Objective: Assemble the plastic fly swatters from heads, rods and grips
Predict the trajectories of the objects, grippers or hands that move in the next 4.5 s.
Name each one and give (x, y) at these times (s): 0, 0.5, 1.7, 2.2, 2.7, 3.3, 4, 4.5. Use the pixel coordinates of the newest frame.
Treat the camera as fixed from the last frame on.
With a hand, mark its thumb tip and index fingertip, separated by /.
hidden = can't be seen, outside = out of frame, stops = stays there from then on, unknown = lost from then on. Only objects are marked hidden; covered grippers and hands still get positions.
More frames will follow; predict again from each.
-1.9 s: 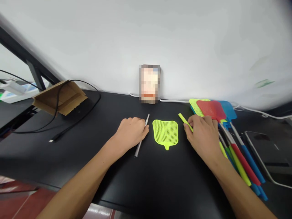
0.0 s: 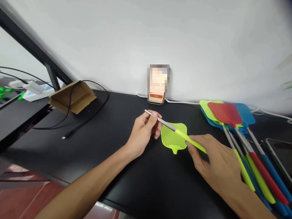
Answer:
lime green swatter head: (174, 137) (174, 137) (174, 137) (174, 137) (174, 137) (172, 135) (223, 98) (208, 103)
telescopic metal rod: (163, 122) (162, 126) (218, 140) (185, 140) (204, 142) (150, 113) (171, 132) (176, 135)
lime green grip: (191, 141) (181, 147) hidden hidden hidden (148, 145) (148, 161) (150, 159)
left hand: (159, 111)/(161, 119) (162, 117)/(163, 124) (190, 153)/(179, 165) (184, 143)/(177, 157) (187, 153)/(178, 166) (156, 113)/(156, 116) (176, 128)/(180, 132) (180, 136)/(178, 136)
right hand: (190, 143)/(189, 140) (182, 150)/(180, 153) (261, 119)/(262, 130) (187, 135)/(183, 137) (234, 124)/(229, 130) (166, 139)/(181, 129) (213, 113)/(212, 120) (198, 118)/(197, 126)

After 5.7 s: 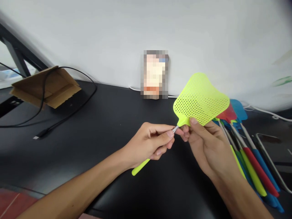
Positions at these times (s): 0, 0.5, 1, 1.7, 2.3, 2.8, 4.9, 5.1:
lime green swatter head: (201, 100) (218, 120) (157, 82) (220, 107) (218, 110) (269, 100) hidden hidden
telescopic metal rod: (171, 134) (176, 135) (164, 130) (224, 132) (227, 133) (255, 175) hidden hidden
lime green grip: (142, 165) (155, 166) (167, 167) (230, 150) (239, 169) outside hidden hidden
bunch of colorful fly swatters: (241, 146) (241, 146) (241, 146) (241, 146) (229, 138) (238, 185) (97, 123) (97, 123)
blue swatter head: hidden hidden hidden hidden hidden hidden (105, 103) (90, 74)
telescopic metal rod: hidden hidden hidden hidden hidden hidden (117, 118) (113, 105)
blue grip: hidden hidden hidden hidden hidden hidden (133, 151) (129, 141)
left hand: (178, 133)/(186, 137) (174, 139)/(176, 149) (167, 121)/(173, 124) (181, 153)/(183, 158) (169, 146)/(174, 157) outside unknown
right hand: (190, 119)/(189, 128) (190, 129)/(188, 145) (160, 147)/(158, 155) (219, 144)/(240, 145) (223, 142)/(230, 141) (217, 188)/(222, 189) (112, 127)/(120, 135) (109, 115)/(117, 124)

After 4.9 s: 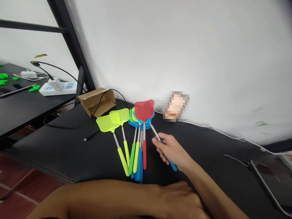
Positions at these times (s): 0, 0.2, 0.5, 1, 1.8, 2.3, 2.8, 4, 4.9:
blue swatter head: (148, 120) (148, 101) (151, 95) (180, 108) (198, 107) (196, 104) (181, 105) (213, 134) (215, 141)
telescopic metal rod: (155, 132) (158, 123) (172, 122) (192, 133) (202, 131) (200, 135) (196, 137) (191, 163) (192, 172)
blue grip: (169, 158) (170, 149) (183, 138) (200, 149) (205, 157) (202, 162) (205, 168) (209, 152) (209, 152)
right hand: (152, 138)/(156, 145) (155, 129)/(158, 136) (177, 130)/(172, 128) (193, 141)/(188, 139) (206, 144)/(198, 147) (204, 148)/(195, 150) (202, 154)/(200, 163) (216, 149)/(207, 144) (211, 147)/(204, 148)

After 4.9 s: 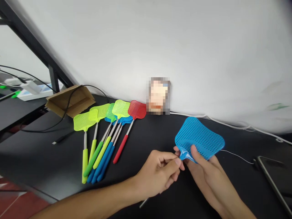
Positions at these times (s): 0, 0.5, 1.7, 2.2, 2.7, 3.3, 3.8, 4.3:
blue swatter head: (198, 139) (229, 126) (188, 136) stops
telescopic metal rod: (161, 181) (160, 174) (151, 169) (158, 156) (159, 139) (158, 130) stops
blue grip: (192, 153) (192, 153) (185, 151) (189, 148) (191, 149) (192, 153) stops
left hand: (185, 159)/(184, 174) (180, 151)/(179, 162) (167, 156)/(158, 153) (168, 144)/(164, 148) (156, 125)/(157, 127) (156, 123)/(155, 126) (161, 127)/(155, 125) (155, 122)/(156, 127)
right hand: (191, 147)/(184, 149) (224, 129)/(223, 132) (182, 149)/(185, 150) (184, 147)/(187, 147) (185, 147)/(185, 143) (186, 151)/(183, 145) (185, 152)/(182, 146) (185, 150)/(184, 146)

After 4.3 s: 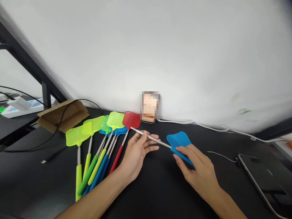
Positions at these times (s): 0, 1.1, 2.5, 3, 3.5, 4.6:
telescopic metal rod: (151, 137) (152, 140) (174, 161) (198, 157) (180, 157) (165, 155)
blue grip: (182, 156) (175, 156) (147, 191) (141, 194) (142, 194) (147, 190)
left hand: (148, 131)/(150, 135) (153, 134)/(153, 137) (175, 159)/(174, 176) (178, 171)/(176, 186) (175, 160)/(171, 176) (168, 150)/(171, 156)
right hand: (177, 156)/(176, 151) (173, 158)/(172, 155) (179, 151)/(175, 157) (221, 135)/(220, 140) (191, 141)/(189, 146) (184, 143)/(192, 136)

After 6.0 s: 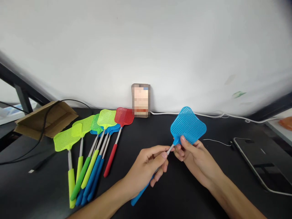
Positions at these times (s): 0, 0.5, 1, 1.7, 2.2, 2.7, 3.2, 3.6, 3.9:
blue swatter head: (188, 127) (188, 127) (189, 127) (187, 137) (188, 137) (156, 125) (201, 129) (200, 126) (198, 126)
telescopic metal rod: (166, 155) (165, 159) (163, 163) (163, 163) (165, 172) (158, 161) (218, 161) (216, 151) (213, 150)
blue grip: (141, 193) (138, 194) (139, 191) (135, 199) (145, 202) (160, 199) (235, 194) (231, 175) (228, 173)
left hand: (170, 152)/(176, 150) (169, 153)/(177, 154) (170, 154)/(179, 158) (171, 154)/(172, 167) (172, 161)/(171, 180) (164, 150)/(164, 158) (145, 165)/(151, 162) (117, 175)/(119, 160) (118, 158)/(114, 146)
right hand: (180, 137)/(183, 147) (179, 139)/(181, 149) (180, 141)/(183, 151) (175, 149)/(179, 160) (180, 147)/(187, 163) (160, 154)/(155, 154) (225, 182)/(221, 169) (228, 171)/(225, 161) (225, 170)/(221, 161)

